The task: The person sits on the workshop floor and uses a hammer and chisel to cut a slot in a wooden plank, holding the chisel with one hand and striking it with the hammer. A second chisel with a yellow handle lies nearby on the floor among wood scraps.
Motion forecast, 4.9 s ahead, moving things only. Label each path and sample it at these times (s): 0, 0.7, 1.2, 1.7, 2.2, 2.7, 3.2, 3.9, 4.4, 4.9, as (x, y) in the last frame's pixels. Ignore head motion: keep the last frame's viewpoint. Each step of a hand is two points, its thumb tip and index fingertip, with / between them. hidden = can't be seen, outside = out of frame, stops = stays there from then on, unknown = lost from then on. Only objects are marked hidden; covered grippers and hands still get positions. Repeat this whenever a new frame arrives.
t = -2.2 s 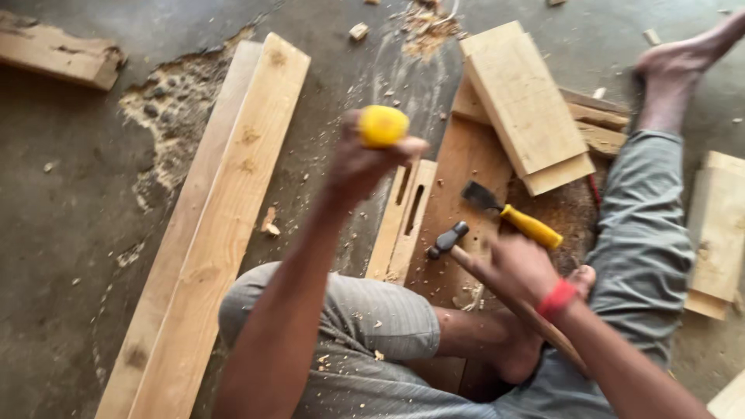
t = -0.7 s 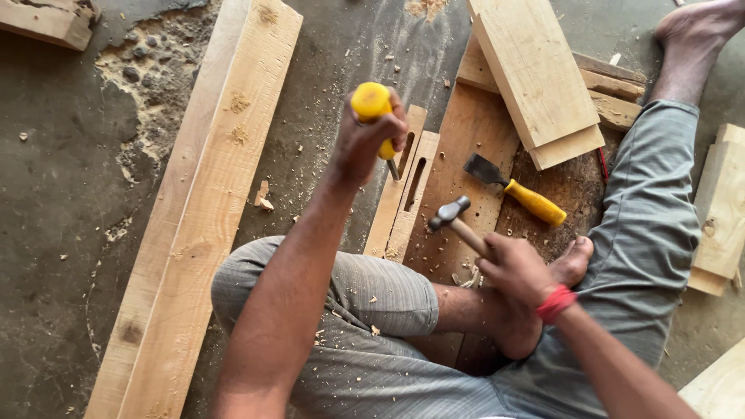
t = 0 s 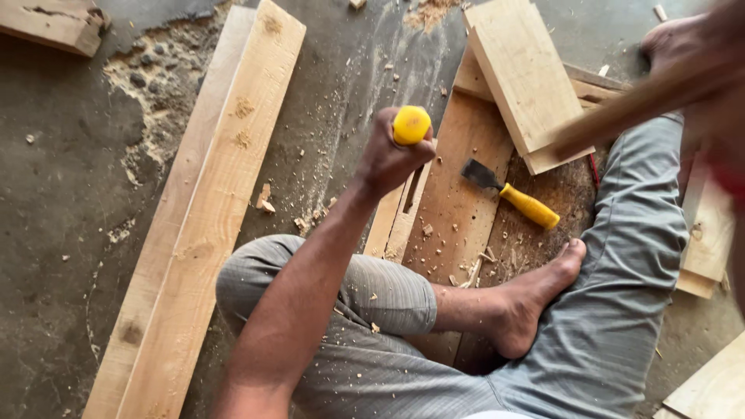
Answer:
yellow-handled narrow chisel: (410, 127) (420, 127) (420, 131) (420, 131) (422, 147) (420, 147) (414, 136) (413, 143) (409, 144) (407, 138)
wooden-handled ball-peen hammer: (663, 91) (476, 149) (688, 41) (652, 106) (619, 165) (718, 130) outside (714, 2) (715, 53) (716, 103)
left hand: (428, 141)/(426, 147) (438, 144)/(434, 137) (435, 156)/(432, 152) (439, 157)/(434, 152) (451, 157)/(435, 160) (435, 170)/(431, 164) (429, 161)/(427, 155) (426, 165)/(421, 161) (425, 167)/(420, 165) (422, 160)/(423, 158)
right hand: outside (496, 137)/(504, 134) (609, 22)/(625, 19) outside (578, 205)/(571, 190) outside outside outside outside (694, 9)/outside

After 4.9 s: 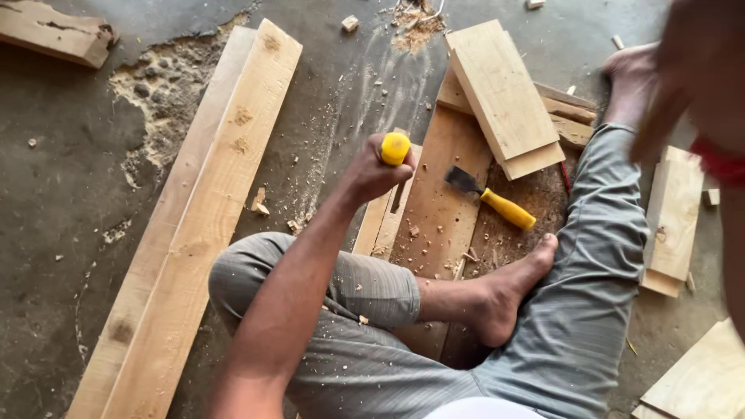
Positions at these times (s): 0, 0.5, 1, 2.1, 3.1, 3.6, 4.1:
yellow-handled narrow chisel: (395, 149) (406, 129) (416, 111) (382, 136) (398, 147) stops
wooden-handled ball-peen hammer: (663, 116) (453, 178) (469, 275) (462, 259) (595, 162) (689, 123) (617, 60)
left hand: (409, 169)/(410, 167) (411, 169)/(411, 162) (430, 120)/(425, 129) (411, 149)/(401, 156) (415, 166)/(409, 169) (419, 168)/(412, 162) (420, 164)/(415, 161)
right hand: (639, 38)/(645, 28) (481, 192)/(489, 184) (477, 306)/(477, 305) (457, 274)/(462, 276) (596, 127)/(586, 111) (576, 25)/(580, 32) (560, 72)/(563, 69)

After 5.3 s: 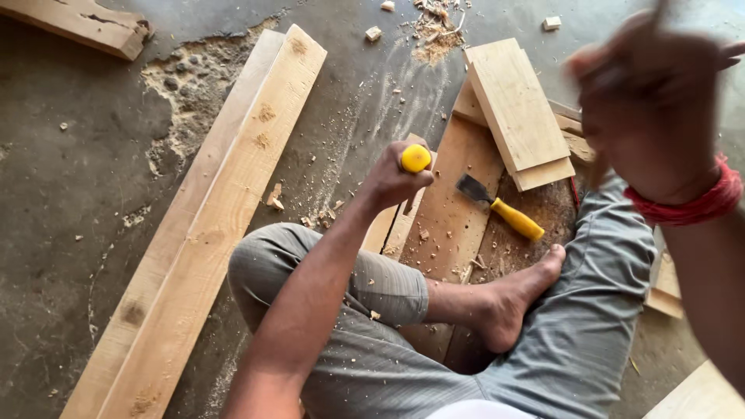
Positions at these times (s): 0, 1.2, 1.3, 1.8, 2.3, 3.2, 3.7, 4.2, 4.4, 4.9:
yellow-handled narrow chisel: (414, 159) (401, 169) (404, 140) (398, 142) (404, 142) (415, 150) (422, 155) (423, 152) (403, 146) (418, 148)
wooden-handled ball-peen hammer: (634, 76) (474, 208) (478, 231) (465, 275) (461, 261) (463, 261) (463, 261) (464, 258) (474, 240) (458, 184)
left hand: (428, 177)/(421, 172) (421, 176)/(421, 175) (425, 147)/(422, 155) (427, 145)/(418, 137) (434, 157)/(419, 159) (440, 158)/(423, 166) (444, 167)/(430, 170) (445, 168)/(434, 170) (429, 160)/(420, 161) (432, 163)/(421, 159)
right hand: (564, 91)/(560, 118) (469, 222)/(483, 230) (464, 246)/(477, 258) (451, 287)/(465, 297) (448, 272)/(463, 285) (449, 270)/(466, 282) (450, 271)/(468, 283) (453, 269)/(468, 282) (465, 257)/(471, 266) (475, 198)/(490, 198)

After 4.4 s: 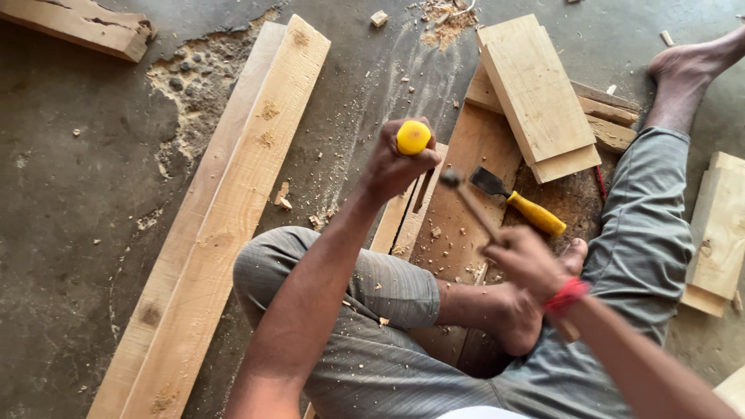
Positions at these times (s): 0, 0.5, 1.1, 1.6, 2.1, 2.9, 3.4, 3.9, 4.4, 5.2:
yellow-handled narrow chisel: (412, 139) (428, 139) (413, 148) (422, 146) (419, 151) (414, 150) (416, 153) (417, 155) (416, 155) (437, 134)
wooden-handled ball-peen hammer: (491, 233) (472, 176) (480, 184) (591, 122) (726, 58) (488, 184) (539, 167) (636, 117) (590, 100) (483, 277)
left hand: (440, 152)/(430, 155) (443, 155)/(432, 151) (435, 171)/(432, 161) (437, 169)/(431, 165) (435, 173)/(430, 168) (433, 171)/(428, 166) (431, 172)/(428, 167) (432, 174)/(429, 169) (431, 175)/(427, 170) (453, 138)/(447, 147)
right hand: (481, 250)/(488, 259) (490, 191)/(507, 190) (490, 201)/(494, 198) (527, 142)/(534, 141) (591, 69)/(591, 74) (490, 213)/(493, 215) (527, 161)/(523, 157) (594, 99)/(591, 104) (538, 136)/(562, 166) (473, 291)/(485, 297)

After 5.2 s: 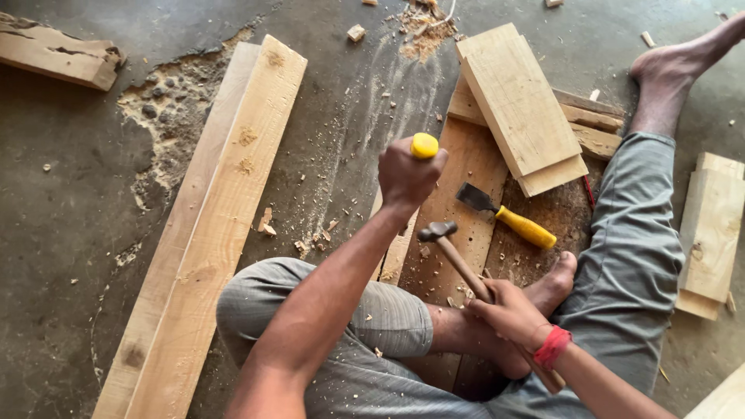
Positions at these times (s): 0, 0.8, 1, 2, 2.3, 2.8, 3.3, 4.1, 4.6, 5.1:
yellow-handled narrow chisel: (423, 147) (371, 182) (375, 176) (406, 169) (410, 166) (413, 163) (408, 164) (409, 173) (409, 177) (406, 179)
wooden-handled ball-peen hammer: (477, 287) (469, 279) (472, 275) (489, 262) (624, 137) (597, 154) (495, 157) (630, 139) (622, 191) (517, 141)
left hand: (439, 151)/(434, 160) (405, 201)/(392, 201) (411, 184)/(398, 190) (431, 183)/(414, 189) (430, 180)/(419, 183) (433, 180)/(419, 181) (429, 183)/(422, 183) (426, 193)/(421, 191) (425, 196)/(419, 195) (423, 198)/(418, 195)
right hand: (467, 302)/(480, 307) (458, 291)/(472, 297) (461, 287)/(475, 293) (475, 278)/(486, 278) (582, 179)/(576, 166) (545, 183)/(549, 185) (509, 207)/(502, 203) (601, 113)/(589, 111) (670, 110)/(613, 134) (530, 171)/(527, 197)

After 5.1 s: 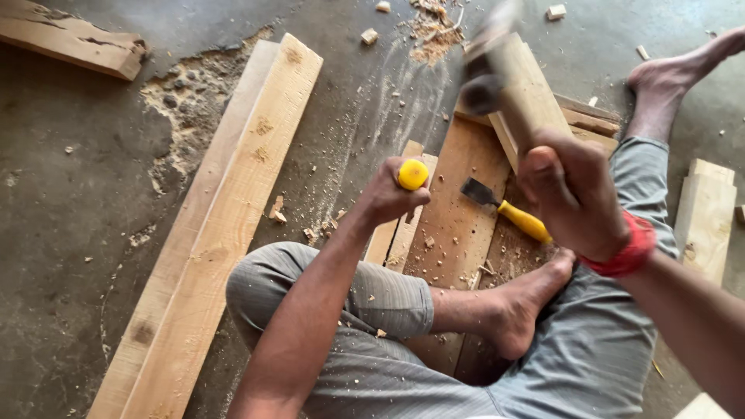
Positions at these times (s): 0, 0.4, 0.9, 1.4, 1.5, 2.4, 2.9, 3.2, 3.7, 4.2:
yellow-handled narrow chisel: (412, 176) (414, 175) (420, 161) (410, 175) (385, 155) (418, 153) (417, 152) (398, 148) (410, 159) (416, 161)
wooden-handled ball-peen hammer: (520, 134) (501, 251) (486, 288) (481, 282) (478, 282) (481, 269) (481, 268) (483, 269) (532, 148) (647, 190)
left hand: (427, 195)/(423, 191) (435, 202)/(439, 187) (439, 162)/(433, 170) (439, 187)/(427, 182) (417, 180)/(410, 176) (442, 166)/(424, 172) (442, 163)/(432, 168) (423, 161)/(414, 168) (430, 174)/(422, 177) (434, 177)/(431, 179)
right hand: (532, 162)/(528, 188) (496, 247)/(503, 271) (472, 283)/(483, 301) (463, 281)/(478, 299) (461, 282)/(477, 299) (465, 272)/(484, 288) (467, 271)/(484, 287) (470, 272)/(485, 286) (518, 174)/(514, 187) (632, 119)/(593, 130)

